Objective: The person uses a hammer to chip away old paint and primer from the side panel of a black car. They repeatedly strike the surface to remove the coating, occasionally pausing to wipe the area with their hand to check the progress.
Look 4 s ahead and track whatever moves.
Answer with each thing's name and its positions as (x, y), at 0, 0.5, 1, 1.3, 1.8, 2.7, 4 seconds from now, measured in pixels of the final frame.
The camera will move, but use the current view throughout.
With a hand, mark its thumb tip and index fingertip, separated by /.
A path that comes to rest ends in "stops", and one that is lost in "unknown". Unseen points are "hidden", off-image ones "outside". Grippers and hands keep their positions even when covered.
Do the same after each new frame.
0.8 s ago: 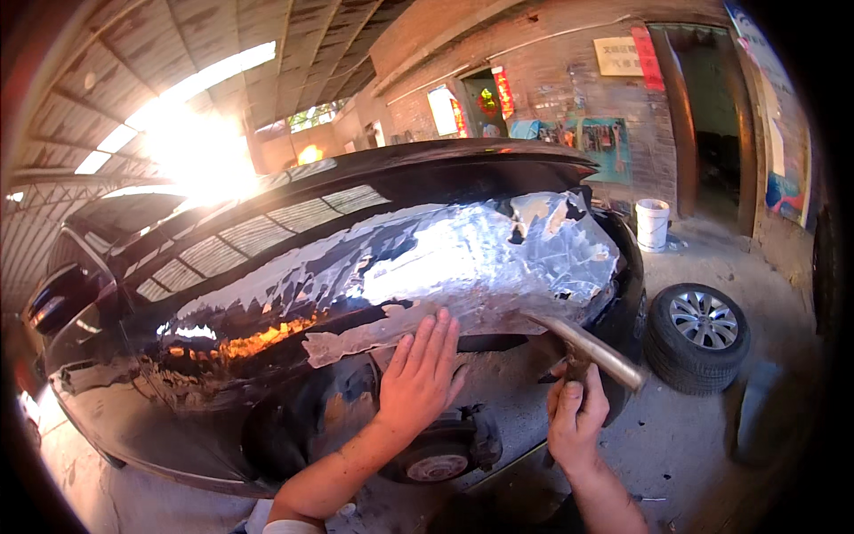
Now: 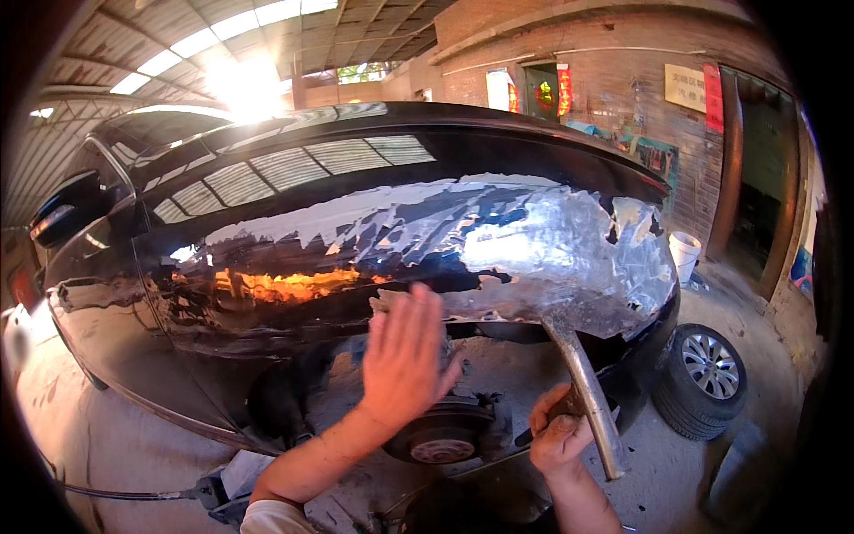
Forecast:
metal body hammer: (580, 396) (513, 411) (372, 437) (367, 398) (387, 385) hidden hidden
left hand: (454, 355)/(430, 297) (398, 358)/(369, 321) (373, 369)/(342, 334) (373, 369)/(343, 332) (370, 372)/(320, 327) (223, 348)/(176, 324) (243, 360)/(191, 333)
right hand: (558, 413)/(546, 407) (495, 424)/(500, 411) (388, 453)/(402, 421) (386, 408)/(391, 396) (396, 389)/(408, 382) (509, 470)/(511, 461) (534, 499)/(535, 491)

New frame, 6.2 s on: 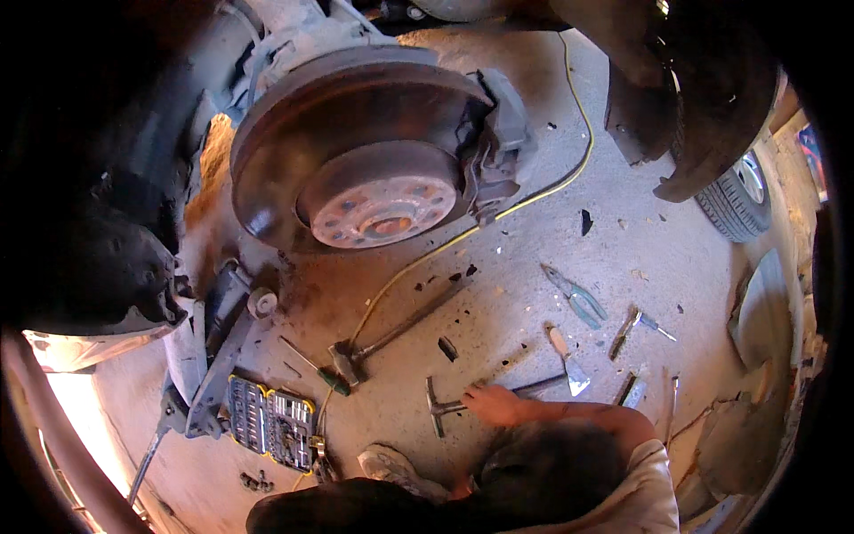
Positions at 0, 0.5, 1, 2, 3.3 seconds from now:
right hand: (476, 408)/(470, 401) (493, 356)/(477, 345) (572, 324)/(560, 311) (609, 398)/(626, 399) (64, 157)/(95, 91)

